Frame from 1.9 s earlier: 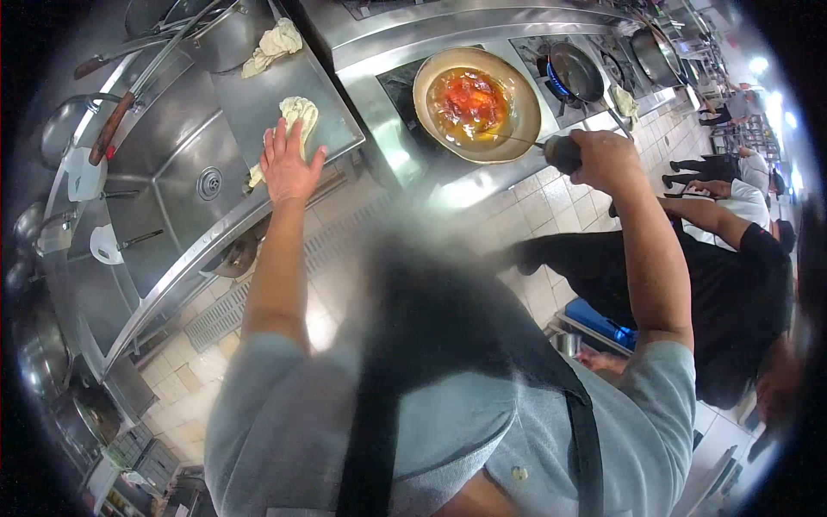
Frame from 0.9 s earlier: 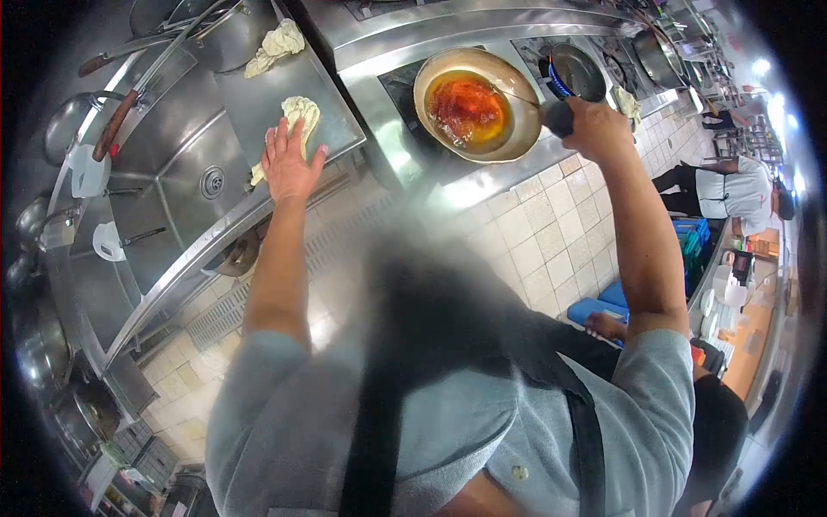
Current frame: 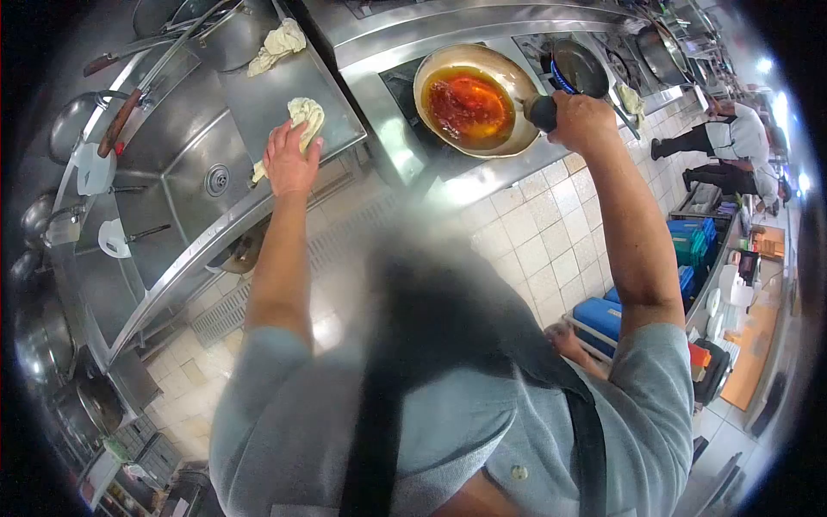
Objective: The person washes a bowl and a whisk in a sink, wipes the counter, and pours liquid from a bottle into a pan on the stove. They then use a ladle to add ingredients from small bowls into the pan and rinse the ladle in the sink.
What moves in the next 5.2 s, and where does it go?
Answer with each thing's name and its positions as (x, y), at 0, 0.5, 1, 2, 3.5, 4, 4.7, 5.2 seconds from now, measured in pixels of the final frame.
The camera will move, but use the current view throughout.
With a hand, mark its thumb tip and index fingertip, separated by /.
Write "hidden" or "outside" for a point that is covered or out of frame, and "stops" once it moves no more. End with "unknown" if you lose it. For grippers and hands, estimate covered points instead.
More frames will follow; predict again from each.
squeeze bottle of dark sauce: (544, 112) (550, 117) (583, 113) (567, 115) (672, 282) (678, 423) (631, 446) hidden
pale yellow cloth: (300, 125) (403, 185) (512, 161) (294, 130) (296, 139) stops
left hand: (317, 139)/(302, 118) (400, 202)/(404, 185) (531, 176)/(541, 159) (304, 138)/(297, 120) (421, 228)/(438, 241) (448, 295)/(440, 291) (450, 284)/(449, 289) (392, 205)/(383, 198)
right hand: (559, 131)/(564, 105) (565, 136)/(564, 104) (597, 124)/(592, 100) (582, 128)/(582, 111) (657, 290)/(666, 271) (679, 411)/(681, 424) (640, 427)/(641, 440) (640, 343)/(638, 338)

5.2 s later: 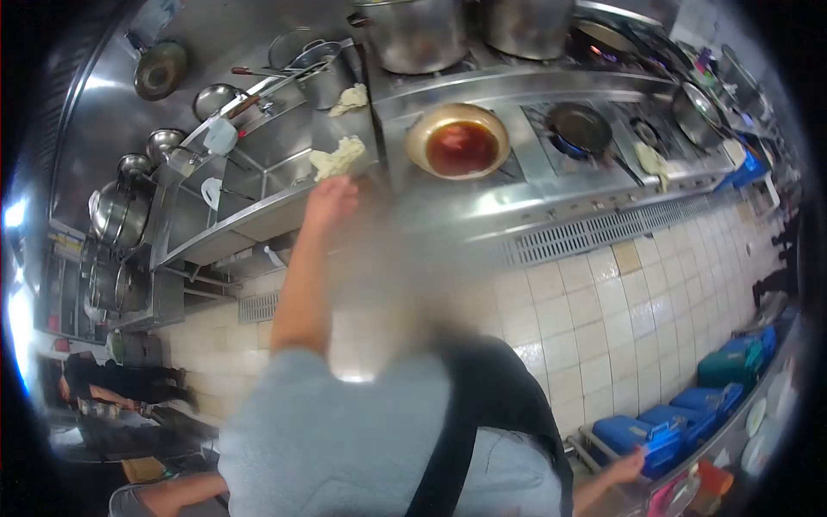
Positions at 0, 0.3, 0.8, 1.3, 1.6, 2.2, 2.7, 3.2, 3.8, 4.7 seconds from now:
long steel ladle with wooden handle: (277, 85) (277, 85) (297, 79) (332, 71) (643, 191) (683, 430) (689, 479) (677, 501) (670, 510) (662, 507)
left hand: (345, 176)/(348, 177) (274, 95)/(266, 93) (269, 104)/(264, 106) (346, 137)/(355, 141) (573, 269)/(582, 252) (651, 436)/(655, 429) (673, 484)/(676, 474) outside/(660, 501) outside/(655, 509) outside/(649, 507)
right hand: (640, 451)/(641, 446) (552, 372)/(547, 376) (503, 422)/(500, 424) (524, 442)/(525, 446) outside outside outside outside outside outside

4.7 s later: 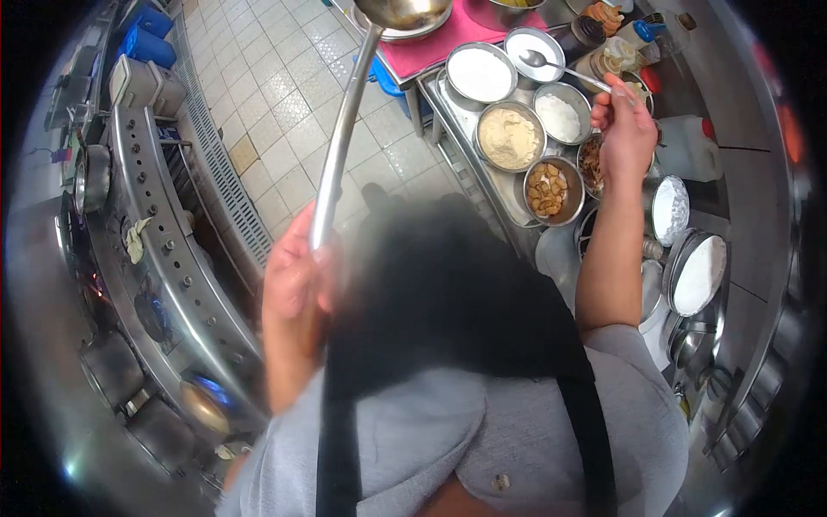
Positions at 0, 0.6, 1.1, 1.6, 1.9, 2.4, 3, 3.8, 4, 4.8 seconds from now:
long steel ladle with wooden handle: (340, 140) (374, 147) (398, 152) (394, 150) (395, 152) (356, 152) (358, 163) (376, 170) (378, 170) (384, 165)
steel seasoning spoon: (569, 71) (564, 75) (582, 66) (563, 71) (569, 59) (535, 71) (526, 60) (563, 66) (564, 113) (558, 139)
left hand: (328, 244)/(333, 192) (350, 250)/(356, 199) (371, 242)/(384, 196) (367, 239)/(381, 192) (371, 232)/(384, 189) (327, 250)/(344, 200) (332, 261)/(346, 210) (338, 268)/(355, 217) (340, 266)/(360, 214) (344, 266)/(365, 209)
right hand: (617, 85)/(607, 73) (585, 82)/(577, 75) (616, 83)/(608, 74) (592, 83)/(586, 75) (612, 81)/(604, 69) (563, 76)/(558, 68) (585, 74)/(574, 67) (607, 76)/(597, 67) (605, 110)/(595, 104) (584, 138)/(576, 132)

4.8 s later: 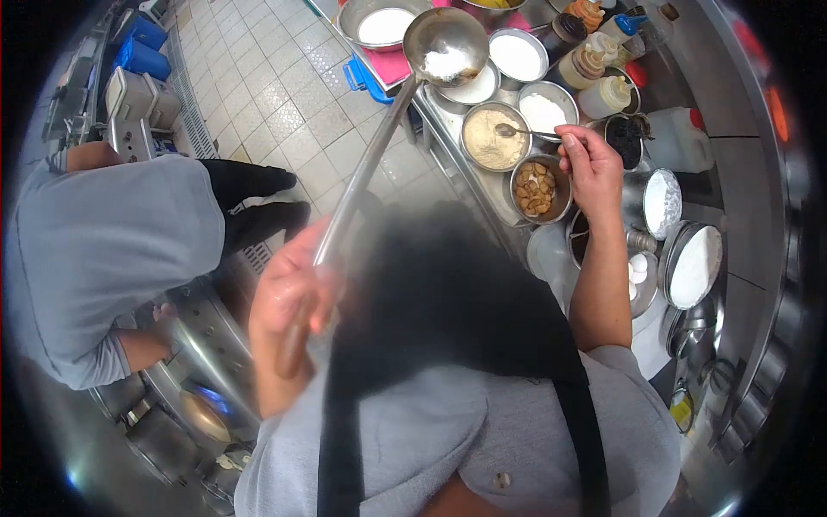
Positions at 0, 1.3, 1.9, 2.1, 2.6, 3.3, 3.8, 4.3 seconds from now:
long steel ladle with wooden handle: (366, 168) (368, 172) (365, 184) (362, 187) (378, 203) (340, 212) (430, 307) (496, 356)
steel seasoning spoon: (535, 133) (536, 138) (535, 138) (545, 139) (552, 119) (519, 166) stops
steel sauce spoon: hidden hidden hidden hidden hidden (584, 238) (587, 234) (609, 247)
left hand: (329, 266)/(349, 212) (333, 269)/(351, 213) (334, 279)/(351, 225) (331, 283)/(348, 230) (339, 293)/(361, 243) (280, 311)/(311, 259) (370, 399)/(389, 338) (450, 432)/(461, 378)
right hand: (567, 133)/(559, 128) (572, 135)/(563, 130) (572, 138)/(563, 131) (585, 140)/(575, 133) (598, 135)/(591, 123) (645, 297)/(648, 289) (587, 235)/(587, 226) (624, 244)/(621, 244)

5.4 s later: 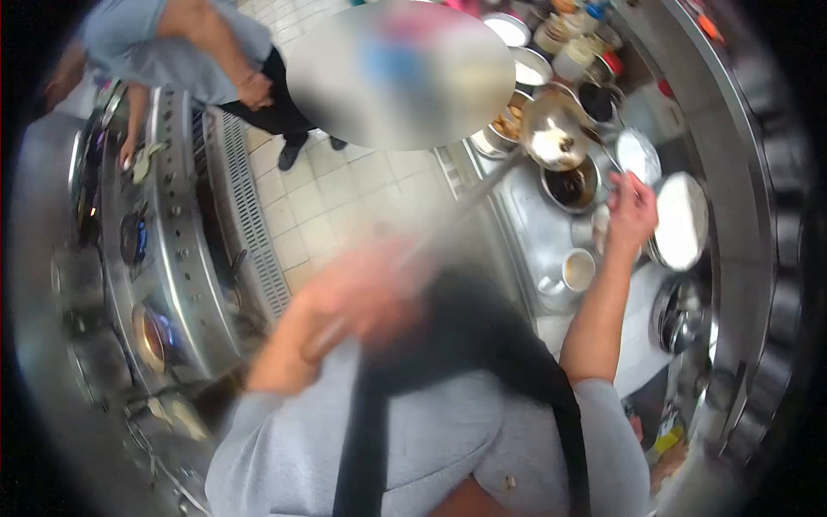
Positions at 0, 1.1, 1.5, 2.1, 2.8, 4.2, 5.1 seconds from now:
long steel ladle with wooden handle: (463, 207) (169, 328) (154, 357) (125, 356) (143, 359) (133, 359) (149, 361)
left hand: (404, 273)/(426, 239) (181, 378)/(189, 344) (168, 384)/(173, 368) (138, 345)/(138, 336) (181, 417)/(181, 423) unknown
right hand: (626, 175)/(625, 174) (365, 184)/(372, 168) (251, 242)/(250, 232) (129, 344)/(138, 342) (148, 361)/(154, 354) (148, 376)/(144, 355) (155, 370)/(158, 358)

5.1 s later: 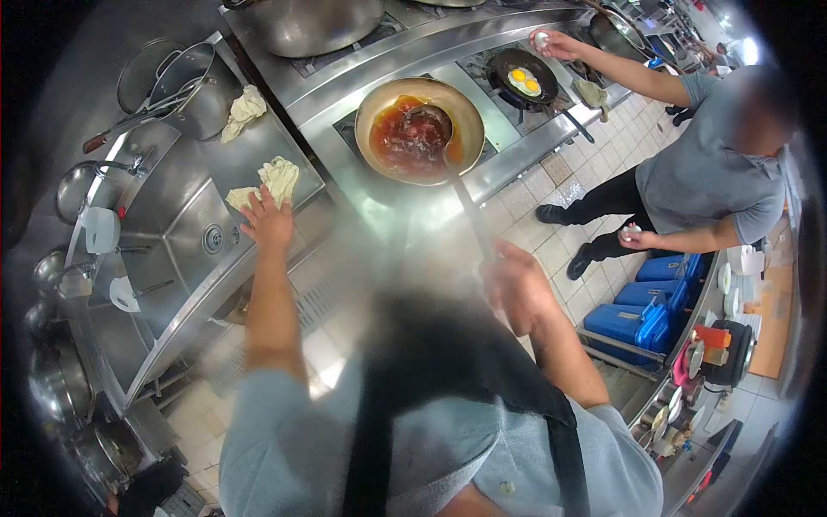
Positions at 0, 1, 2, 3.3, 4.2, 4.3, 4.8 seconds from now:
long steel ladle with wooden handle: (470, 211) (491, 196) (509, 183) (496, 186) (492, 218) (505, 210) (499, 193)
right hand: (491, 260)/(484, 239) (500, 259)/(507, 223) (520, 268)/(526, 227) (510, 264)/(519, 223) (513, 276)/(506, 245) (517, 280)/(518, 242) (508, 270)/(518, 227)

